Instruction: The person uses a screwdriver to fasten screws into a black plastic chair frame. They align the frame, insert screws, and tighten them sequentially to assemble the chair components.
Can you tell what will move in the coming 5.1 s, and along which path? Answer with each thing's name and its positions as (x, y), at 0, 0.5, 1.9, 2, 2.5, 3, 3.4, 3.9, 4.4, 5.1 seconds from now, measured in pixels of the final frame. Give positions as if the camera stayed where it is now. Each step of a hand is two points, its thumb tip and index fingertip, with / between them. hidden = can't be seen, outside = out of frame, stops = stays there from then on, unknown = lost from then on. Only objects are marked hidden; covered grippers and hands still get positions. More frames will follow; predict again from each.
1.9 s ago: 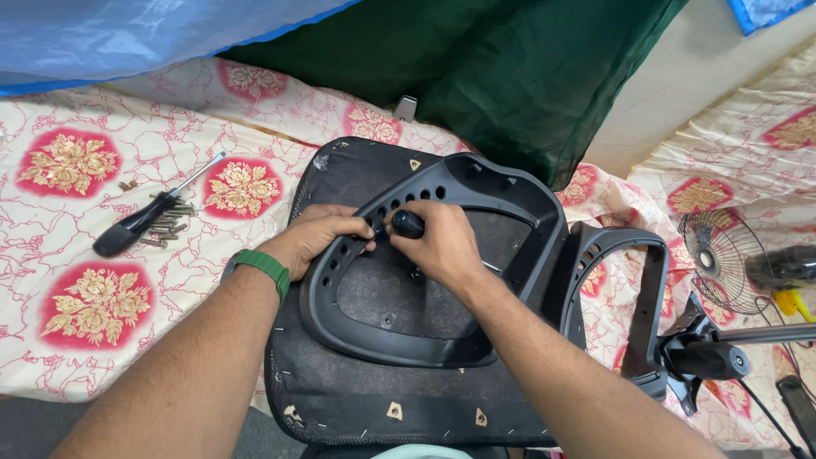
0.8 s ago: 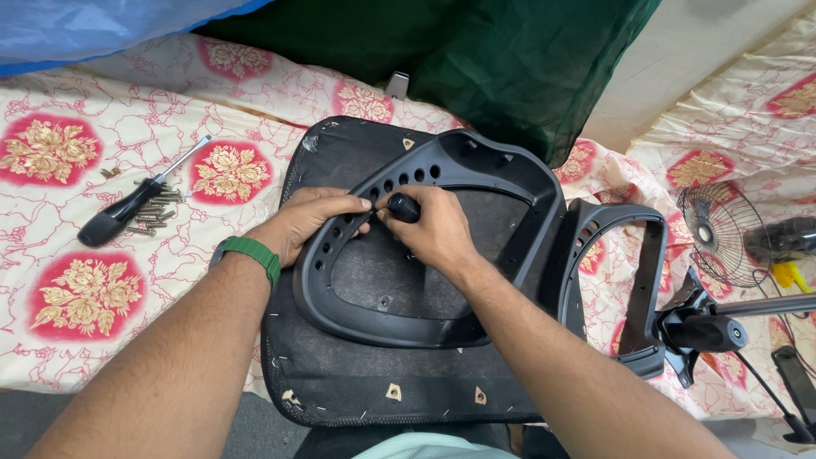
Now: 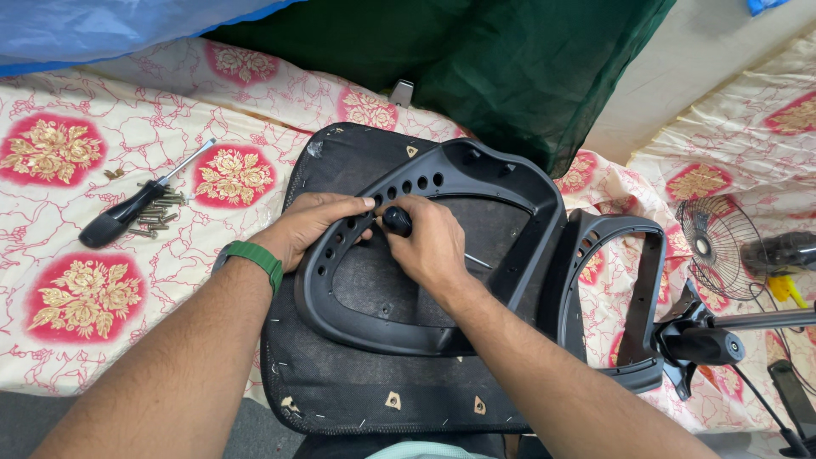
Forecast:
black-handled screwdriver: (409, 228) (408, 227) (416, 251) (414, 250) (419, 250) (411, 244) (447, 220) (507, 202) (509, 209) (486, 209)
right hand: (384, 222)/(382, 214) (378, 222)/(385, 217) (396, 260)/(377, 224) (395, 260)/(376, 224) (380, 256)/(375, 220) (381, 256)/(376, 226) (416, 222)/(424, 197) (492, 181)/(504, 163) (562, 188)/(564, 199) (516, 209)/(527, 193)

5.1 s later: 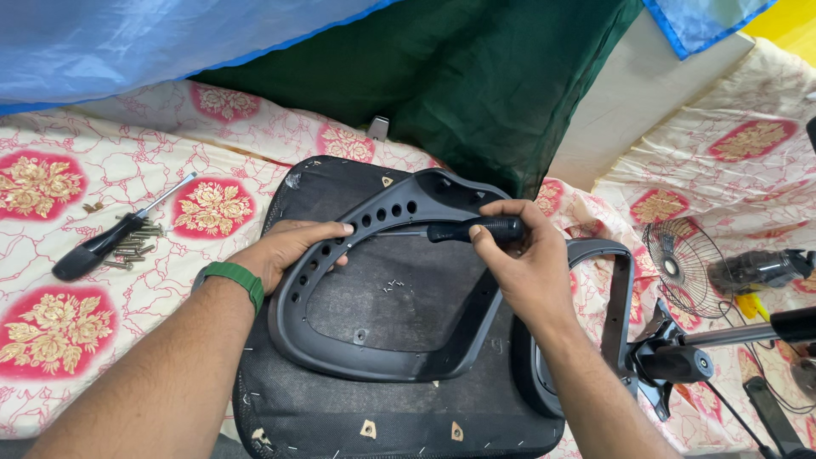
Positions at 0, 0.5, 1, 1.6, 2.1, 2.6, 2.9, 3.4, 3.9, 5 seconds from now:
black-handled screwdriver: (449, 231) (428, 232) (419, 231) (417, 232) (413, 234) (412, 229) (406, 224) (408, 227) (412, 233) (404, 237)
right hand: (475, 230)/(486, 215) (447, 230)/(455, 215) (440, 233)/(448, 214) (435, 234)/(442, 215) (429, 241)/(430, 218) (419, 217)/(433, 214) (413, 211)/(437, 173) (416, 225)/(429, 191) (426, 218)/(442, 215) (406, 246)/(434, 210)

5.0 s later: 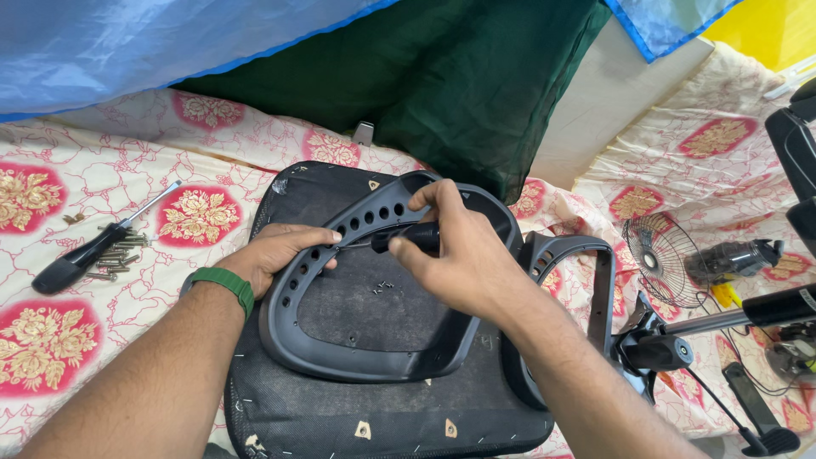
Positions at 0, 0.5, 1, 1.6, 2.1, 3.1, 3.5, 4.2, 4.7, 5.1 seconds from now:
black-handled screwdriver: (395, 240) (404, 242) (400, 240) (390, 227) (389, 217) (391, 222) (389, 220) (384, 222) (389, 226) (378, 230)
right hand: (397, 248)/(424, 212) (423, 228)/(441, 232) (399, 244)/(400, 229) (393, 232)/(404, 202) (390, 223)/(399, 187) (387, 216)/(411, 202) (401, 225)/(406, 184) (378, 196)/(402, 192) (393, 238)/(387, 214) (388, 238)/(377, 226)

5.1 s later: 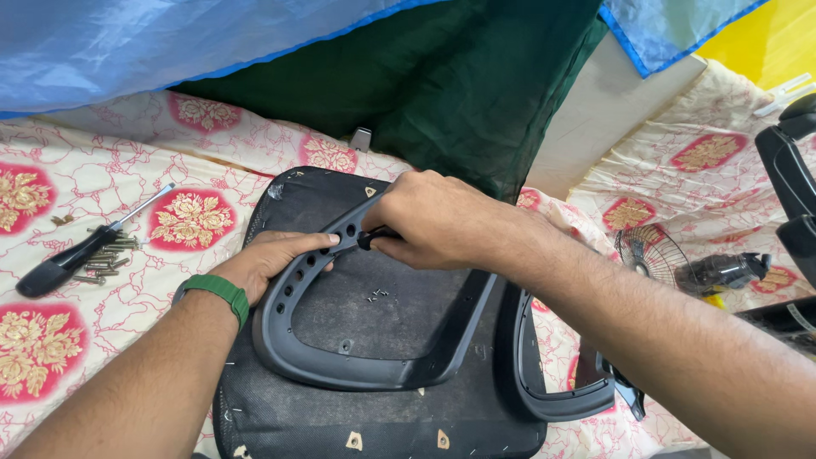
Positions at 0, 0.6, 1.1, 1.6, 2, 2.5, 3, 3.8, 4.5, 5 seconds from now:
black-handled screwdriver: (374, 237) (366, 233) (426, 263) (439, 271) (441, 278) (443, 272) (448, 271) (438, 266) (434, 263) (419, 283)
left hand: (332, 242)/(329, 252) (329, 243)/(326, 250) (331, 237)/(325, 247) (330, 238)/(321, 248) (335, 238)/(319, 254) (340, 237)/(314, 268) (291, 291)/(295, 265) (268, 287)/(270, 293) (237, 266)/(271, 304) (231, 246)/(243, 273)
right hand: (384, 246)/(372, 234) (371, 231)/(377, 219) (442, 264)/(442, 270) (447, 293)/(452, 276) (446, 298)/(450, 277) (451, 291)/(455, 275) (451, 289)/(458, 275) (442, 281)/(448, 269) (442, 283)/(445, 269) (431, 295)/(433, 278)

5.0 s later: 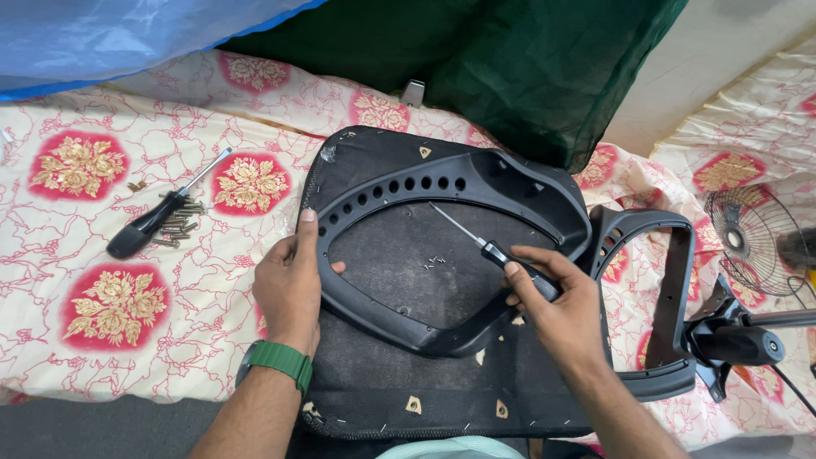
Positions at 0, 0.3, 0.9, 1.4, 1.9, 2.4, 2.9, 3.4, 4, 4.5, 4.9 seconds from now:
black-handled screwdriver: (496, 255) (512, 251) (504, 240) (494, 242) (493, 242) (447, 240) (417, 257) (414, 261) (417, 263) (412, 260) (404, 260)
small screw: hidden hidden hidden hidden (422, 260) (352, 242) (325, 251) (323, 257) (324, 260) (322, 263) (322, 267)
right hand: (510, 268)/(511, 250) (526, 269)/(536, 253) (521, 234)/(531, 230) (501, 225)/(511, 229) (502, 226)/(512, 229) (483, 228)/(476, 230) (451, 253)/(442, 249) (448, 257)/(440, 251) (449, 259)/(443, 254) (435, 257)/(437, 248) (416, 261)/(424, 248)

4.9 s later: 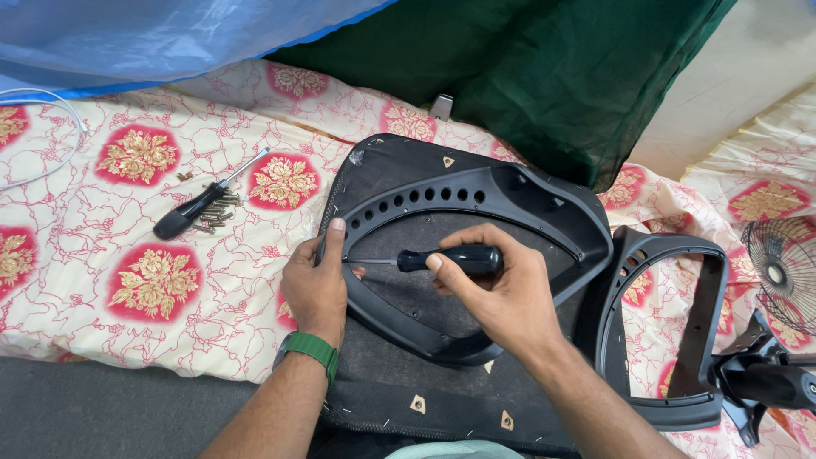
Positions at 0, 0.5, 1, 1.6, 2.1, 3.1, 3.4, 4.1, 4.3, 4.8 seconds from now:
left hand: (337, 224)/(339, 245) (337, 222)/(339, 245) (337, 224)/(339, 245) (337, 224)/(339, 245) (337, 223)/(339, 244) (343, 253)/(333, 233) stops
right hand: (435, 262)/(443, 251) (441, 256)/(450, 247) (440, 257)/(449, 247) (436, 260)/(444, 249) (439, 257)/(448, 247) (446, 252)/(454, 245) (445, 249)/(453, 243) (441, 251)/(449, 243) stops

